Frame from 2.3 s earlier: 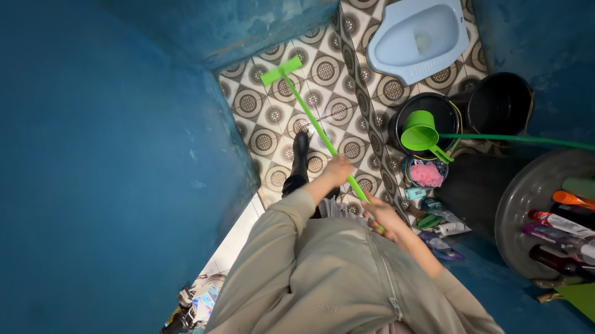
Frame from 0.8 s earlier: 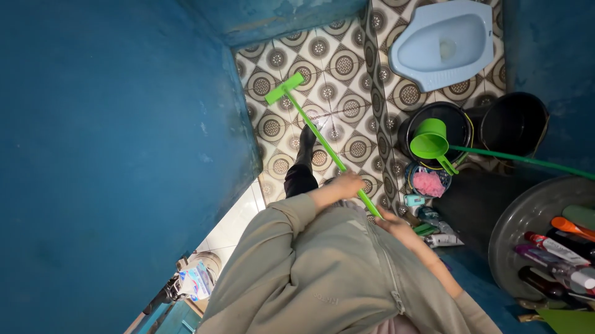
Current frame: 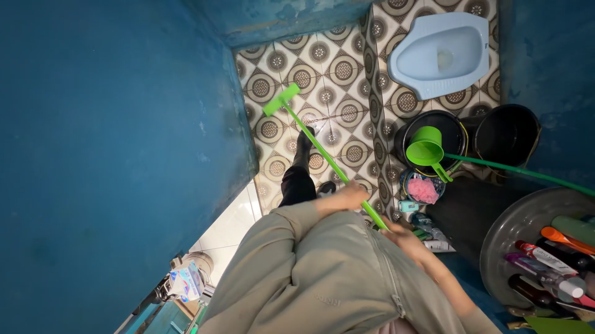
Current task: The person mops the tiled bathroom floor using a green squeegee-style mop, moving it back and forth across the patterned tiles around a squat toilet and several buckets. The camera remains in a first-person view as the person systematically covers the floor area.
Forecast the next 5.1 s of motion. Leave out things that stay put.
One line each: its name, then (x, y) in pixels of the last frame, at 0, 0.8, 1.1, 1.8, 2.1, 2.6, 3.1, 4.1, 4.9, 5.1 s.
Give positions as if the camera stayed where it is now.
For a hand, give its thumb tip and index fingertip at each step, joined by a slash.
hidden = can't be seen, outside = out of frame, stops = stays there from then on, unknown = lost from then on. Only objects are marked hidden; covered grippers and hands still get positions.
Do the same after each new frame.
green long-handled squeegee mop: (321, 149) (295, 86) (283, 58) (335, 20) (377, 11) (343, 25) (295, 24) outside (285, 12) (304, 10)
left hand: (358, 208)/(361, 201) (341, 125)/(342, 118) (322, 87)/(322, 80) (385, 38)/(381, 28) (437, 21)/(428, 19) (396, 36)/(389, 30) (339, 43)/(337, 37) (451, 13)/(446, 10) (329, 42)/(325, 34) (350, 39)/(346, 33)
right hand: (378, 227)/(380, 215) (367, 137)/(368, 125) (356, 70)/(360, 79) outside outside outside outside outside outside outside

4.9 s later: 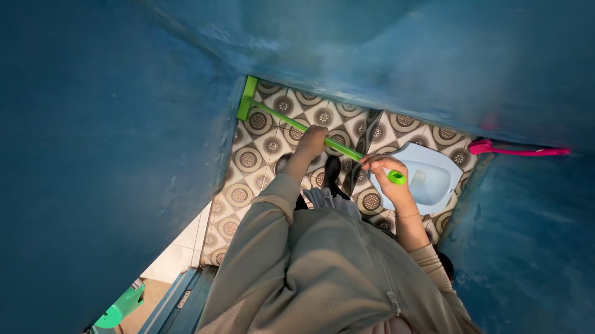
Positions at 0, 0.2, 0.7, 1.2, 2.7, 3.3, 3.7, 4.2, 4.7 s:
green long-handled squeegee mop: (295, 123) (310, 133) (385, 168) (361, 161) (362, 169) (356, 186) (303, 170) (289, 167) (363, 210)
left hand: (325, 146)/(326, 137) (342, 157)/(342, 149) (418, 192)/(417, 184) (393, 184)/(394, 176) (384, 197)/(386, 188) (389, 203)/(388, 195) (336, 190)/(337, 181) (317, 196)/(320, 189) (375, 243)/(380, 235)
right hand: (371, 161)/(370, 175) (391, 176)/(390, 187) (493, 221)/(485, 234) (448, 221)/(442, 229) (431, 251)/(426, 258) (453, 249)/(444, 257) (373, 233)/(369, 240) (345, 248)/(342, 252) (421, 319)/(409, 320)

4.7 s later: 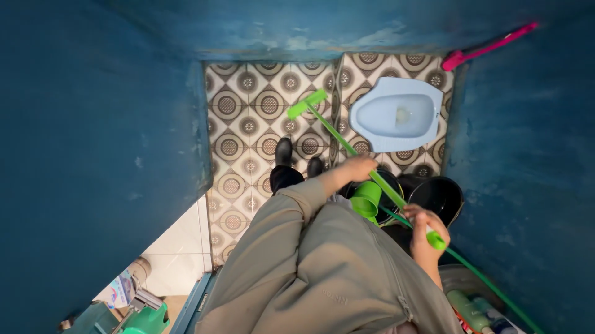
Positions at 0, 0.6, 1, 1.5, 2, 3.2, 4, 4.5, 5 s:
green long-handled squeegee mop: (341, 140) (350, 153) (332, 134) (357, 188) (307, 173) (304, 194) (277, 180) (260, 162) (325, 211)
left hand: (369, 178)/(372, 169) (371, 189)/(368, 182) (346, 161)/(347, 159) (391, 214)/(387, 209) (347, 204)/(344, 199) (337, 224)/(339, 220) (313, 212)/(316, 204) (297, 184)/(296, 181) (351, 245)/(353, 241)
right hand: (418, 212)/(408, 219) (424, 236)/(415, 240) (395, 210)/(387, 214) (442, 248)/(433, 252) (381, 246)/(376, 248) (366, 255)/(362, 241) (334, 243)/(335, 230) (302, 227)/(307, 216) (375, 289)/(368, 276)

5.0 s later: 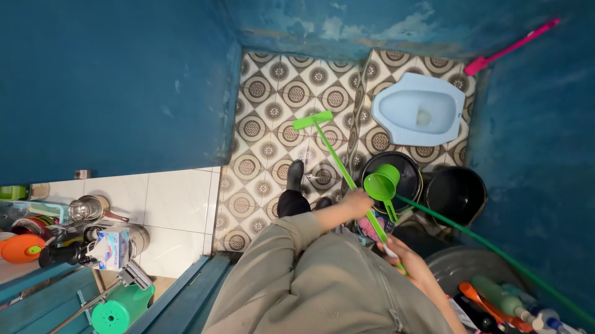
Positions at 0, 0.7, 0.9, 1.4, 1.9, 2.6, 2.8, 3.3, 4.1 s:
green long-handled squeegee mop: (341, 167) (351, 175) (344, 162) (334, 108) (357, 169) (351, 142) (350, 118) (353, 158) (298, 137)
left hand: (364, 211)/(366, 209) (369, 220)/(368, 219) (356, 207)/(354, 205) (343, 150)/(344, 150) (375, 225)/(371, 222) (364, 198)/(357, 195) (358, 176)/(353, 173) (370, 212)/(363, 209) (332, 179)/(328, 178)
right hand: (388, 240)/(380, 232) (388, 251)/(389, 242) (376, 234)/(376, 228) (350, 175)/(352, 174) (382, 244)/(379, 237) (360, 212)/(363, 208) (358, 183)/(360, 182) (379, 228)/(379, 223) (335, 196)/(338, 191)

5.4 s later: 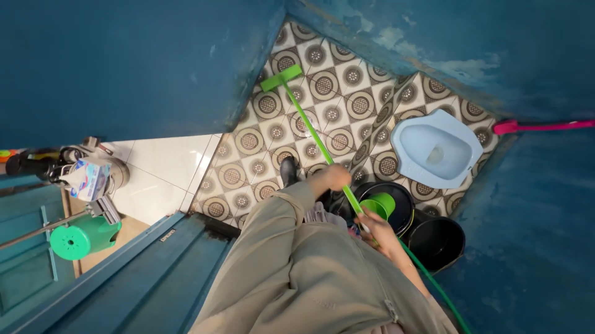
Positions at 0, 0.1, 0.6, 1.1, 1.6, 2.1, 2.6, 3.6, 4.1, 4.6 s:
green long-handled squeegee mop: (317, 139) (314, 132) (315, 160) (268, 190) (273, 137) (320, 47) (301, 57) (261, 164) (329, 69) (330, 18)
left hand: (341, 186)/(339, 184) (336, 177)/(335, 176) (351, 190)/(346, 185) (308, 183)/(304, 181) (315, 130)/(317, 122) (355, 64)/(360, 56) (339, 59)/(340, 55) (293, 134)/(291, 128) (371, 44)/(368, 31) outside
right hand: (358, 213)/(362, 206) (355, 205)/(358, 199) (383, 220)/(384, 211) (348, 200)/(334, 187) (338, 131)/(348, 142) (418, 36)/(414, 61) outside/(410, 20) (301, 121)/(311, 126) outside outside

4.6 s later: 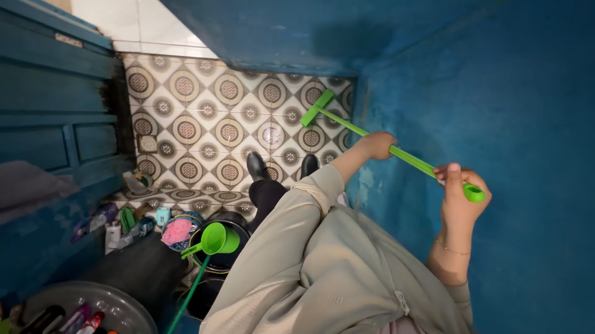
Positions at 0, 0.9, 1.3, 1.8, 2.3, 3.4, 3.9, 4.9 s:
green long-handled squeegee mop: (356, 129) (164, 122) (160, 129) (253, 137) (268, 129) (173, 100) (256, 105) (183, 102)
left hand: (392, 155)/(393, 151) (220, 141)/(219, 132) (228, 141)/(221, 138) (313, 154)/(314, 144) (329, 142)/(329, 132) (241, 109)/(239, 103) (330, 114)/(327, 100) (248, 108)/(253, 106)
right hand: (450, 162)/(444, 185) (214, 158)/(220, 162) (209, 165)/(216, 149) (316, 167)/(315, 152) (335, 153)/(336, 141) (227, 121)/(224, 116) (321, 121)/(314, 114) (243, 122)/(234, 115)

